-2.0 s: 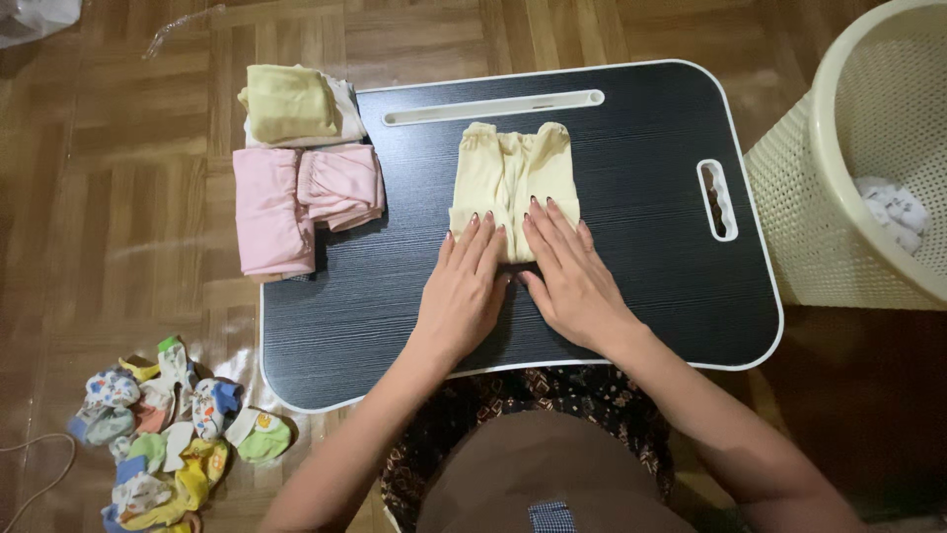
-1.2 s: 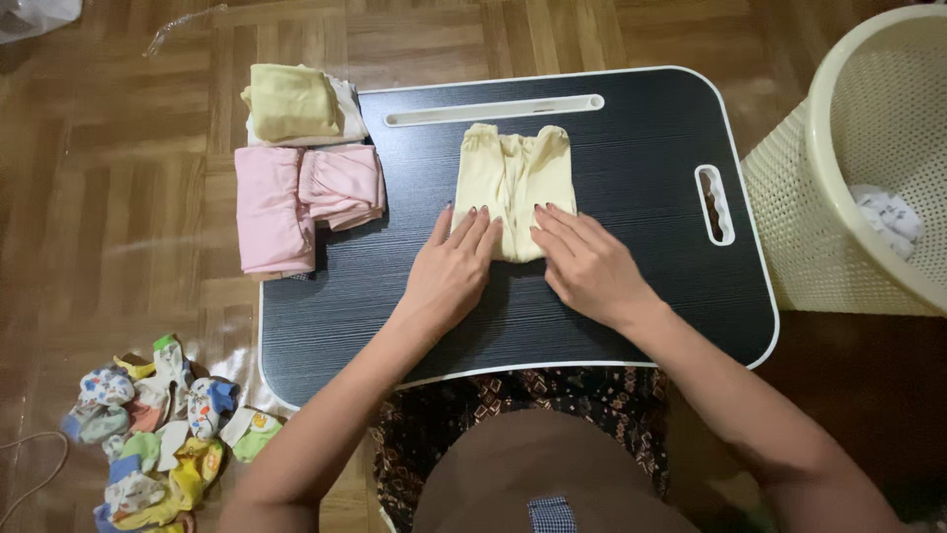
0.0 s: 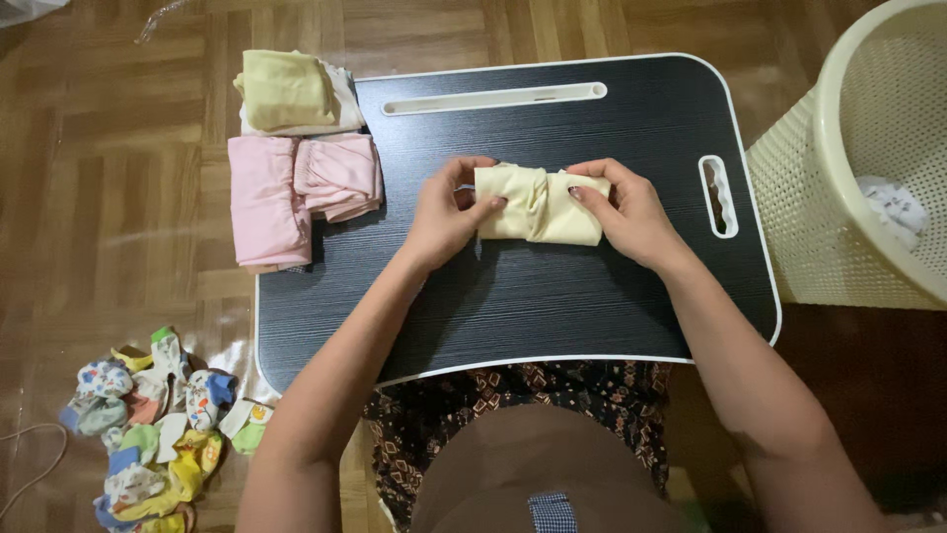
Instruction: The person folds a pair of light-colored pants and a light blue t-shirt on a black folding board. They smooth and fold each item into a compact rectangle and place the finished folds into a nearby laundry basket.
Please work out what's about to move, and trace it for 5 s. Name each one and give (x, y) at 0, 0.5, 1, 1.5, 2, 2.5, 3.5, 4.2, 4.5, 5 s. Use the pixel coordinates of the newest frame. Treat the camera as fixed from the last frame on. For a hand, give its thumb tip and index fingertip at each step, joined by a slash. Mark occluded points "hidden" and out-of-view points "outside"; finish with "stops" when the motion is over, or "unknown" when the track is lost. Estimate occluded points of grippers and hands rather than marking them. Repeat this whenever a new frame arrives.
left hand: (502, 201)/(493, 165) (492, 191)/(483, 173) (514, 223)/(515, 171) (519, 220)/(501, 168) (518, 220)/(507, 166) (544, 243)/(548, 178) (542, 249)/(557, 197) (545, 243)/(560, 193) (529, 237)/(541, 183) (558, 261)/(552, 196)
right hand: (574, 189)/(568, 176) (580, 191)/(582, 172) (532, 233)/(538, 201) (550, 208)/(558, 194) (548, 205)/(551, 170) (530, 266)/(557, 185) (540, 247)/(568, 176) (544, 233)/(575, 165) (537, 240)/(562, 169) (537, 277)/(527, 214)

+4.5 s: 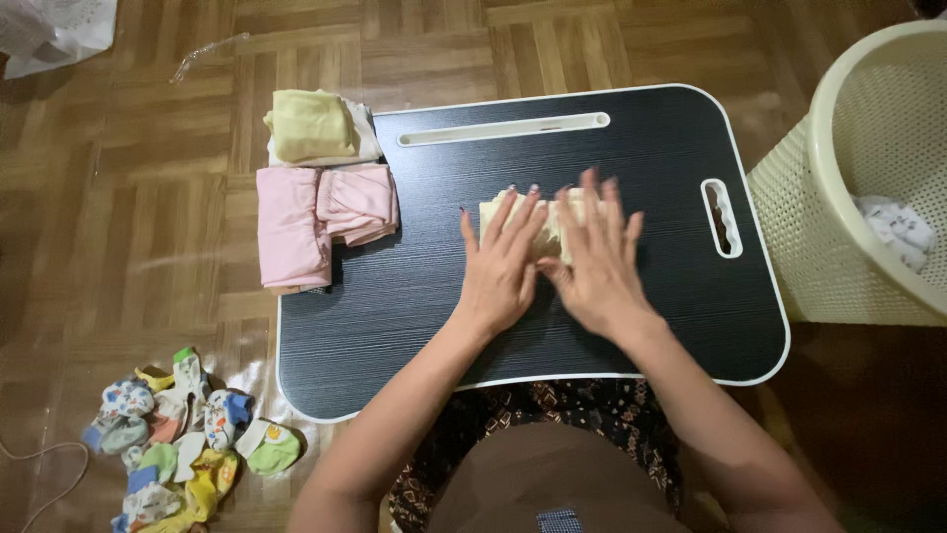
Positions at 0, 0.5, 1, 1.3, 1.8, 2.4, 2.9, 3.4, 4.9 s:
pale yellow baby pants: (546, 225) (547, 231) (550, 232) (550, 235) (548, 236) (549, 233) (554, 233) (550, 235) (505, 237)
left hand: (535, 256)/(545, 204) (562, 278)/(555, 216) (546, 263)/(500, 205) (560, 287)/(537, 219) (547, 267)/(509, 201) (578, 292)/(566, 224) (529, 248)/(526, 207) (505, 241)/(510, 201) (506, 236)/(501, 218)
right hand: (542, 259)/(565, 191) (543, 294)/(532, 234) (534, 287)/(524, 232) (537, 288)/(528, 235) (533, 295)/(521, 236) (569, 284)/(569, 218) (591, 240)/(640, 206) (573, 240)/(600, 214) (540, 249)/(544, 194)

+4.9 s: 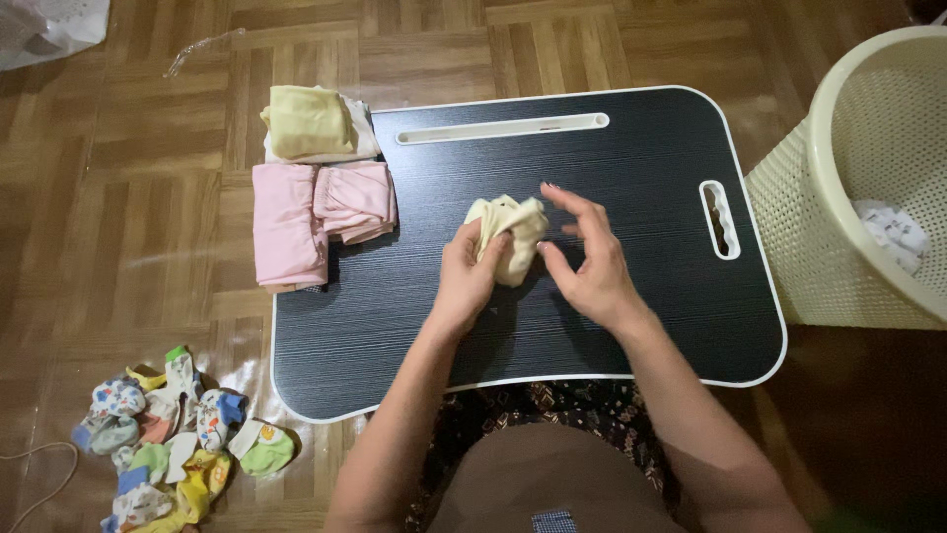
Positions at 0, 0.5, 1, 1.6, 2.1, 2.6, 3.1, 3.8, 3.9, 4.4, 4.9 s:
pale yellow baby pants: (507, 237) (511, 254) (517, 245) (514, 247) (513, 244) (517, 241) (531, 240) (533, 231) (535, 236) (518, 231) (517, 226)
left hand: (508, 235)/(503, 217) (500, 243)/(503, 234) (489, 232)/(486, 226) (524, 263)/(520, 212) (546, 282)/(509, 213) (521, 263)/(524, 208) (517, 226)/(522, 205) (504, 209)/(522, 205) (513, 214)/(525, 210) (514, 221)/(518, 213) (495, 216)/(508, 206)
right hand: (543, 249)/(548, 193) (537, 261)/(539, 248) (539, 226)/(545, 218) (533, 223)/(528, 210) (537, 224)/(532, 215) (566, 220)/(550, 210) (550, 235)/(558, 209) (547, 237)/(554, 201) (553, 233)/(557, 199) (523, 242)/(530, 184) (534, 246)/(559, 160)

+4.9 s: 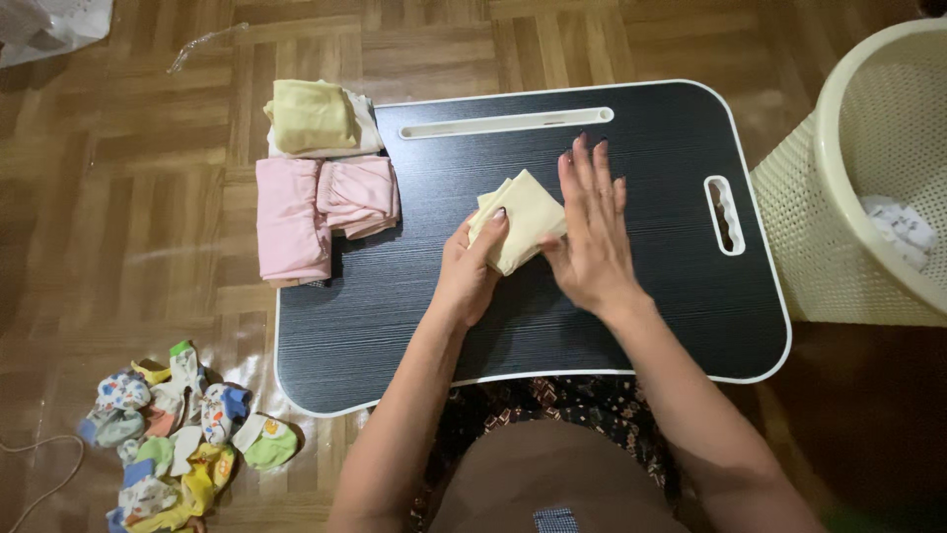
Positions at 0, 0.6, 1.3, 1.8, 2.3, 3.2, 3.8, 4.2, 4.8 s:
pale yellow baby pants: (519, 222) (526, 239) (509, 224) (519, 230) (515, 234) (504, 246) (388, 182) (359, 187) (359, 186)
left hand: (497, 212)/(510, 202) (505, 214)/(520, 213) (497, 205)/(500, 191) (503, 208)/(509, 185) (503, 209)/(513, 186) (488, 199)/(515, 201) (281, 196)/(284, 177) (302, 201)/(299, 182) (350, 199)/(344, 162)
right hand: (536, 242)/(561, 155) (549, 210)/(537, 184) (530, 227)/(535, 205) (530, 229)/(542, 197) (537, 219)/(544, 216) (517, 223)/(509, 216) (401, 167)/(396, 165) (374, 177)/(378, 177) (394, 173)/(393, 171)

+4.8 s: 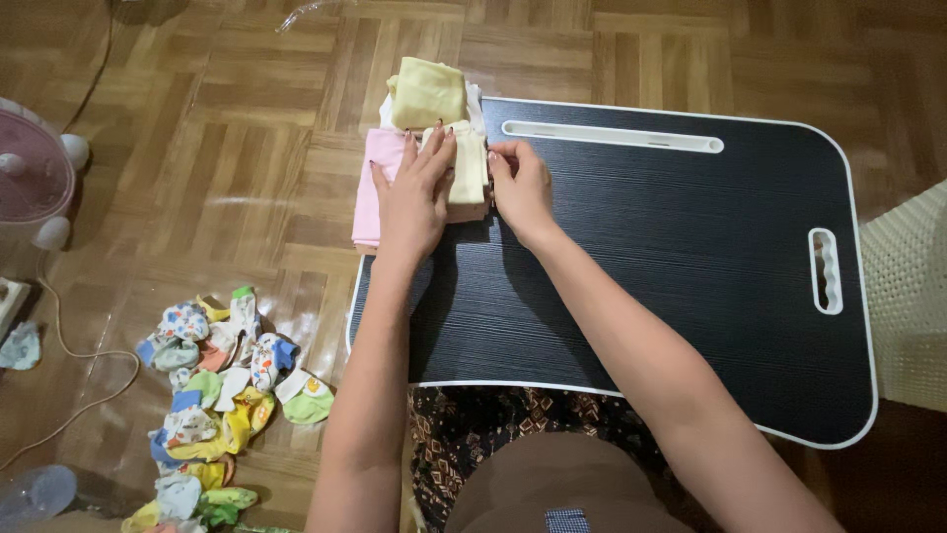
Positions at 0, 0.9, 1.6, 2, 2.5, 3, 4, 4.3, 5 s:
pale yellow baby pants: (457, 164) (472, 129) stops
light blue t-shirt: hidden hidden hidden hidden (946, 236) outside outside outside outside
cream plastic laundry basket: (909, 296) (909, 296) outside outside outside outside outside stops
left hand: (449, 175)/(452, 137) (792, 212)/(829, 190) outside/(944, 310) outside outside outside outside outside outside
right hand: (493, 158)/(492, 156) (843, 245)/(846, 217) outside/(946, 249) (934, 259)/(919, 245) (946, 245)/outside outside outside outside outside

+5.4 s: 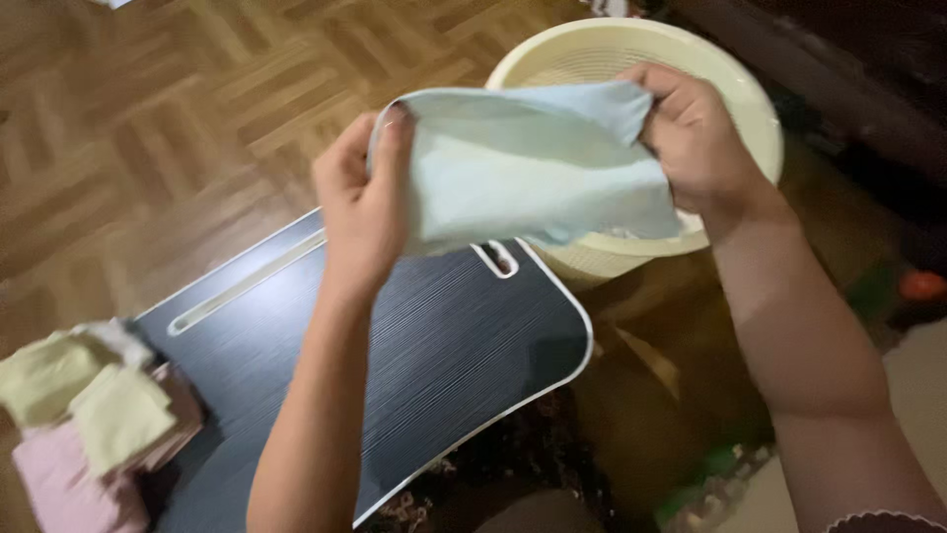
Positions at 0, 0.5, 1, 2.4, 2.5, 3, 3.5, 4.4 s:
light blue t-shirt: (533, 166) (378, 330) (352, 363) (368, 312) (371, 313) (358, 318) (370, 289) (352, 295)
left hand: (397, 116)/(421, 136) (216, 365)/(249, 369) (274, 417)/(249, 416) (374, 426)/(332, 391) (374, 441)/(342, 406) (292, 415)/(289, 397) (268, 321)/(269, 322) (252, 335)/(227, 319)
right hand: (615, 109)/(601, 114) (444, 246)/(437, 247) (341, 289)/(335, 282) (482, 344)/(466, 317) (491, 356)/(470, 324) (471, 312)/(463, 297) (426, 225)/(431, 206) (410, 217)/(411, 196)

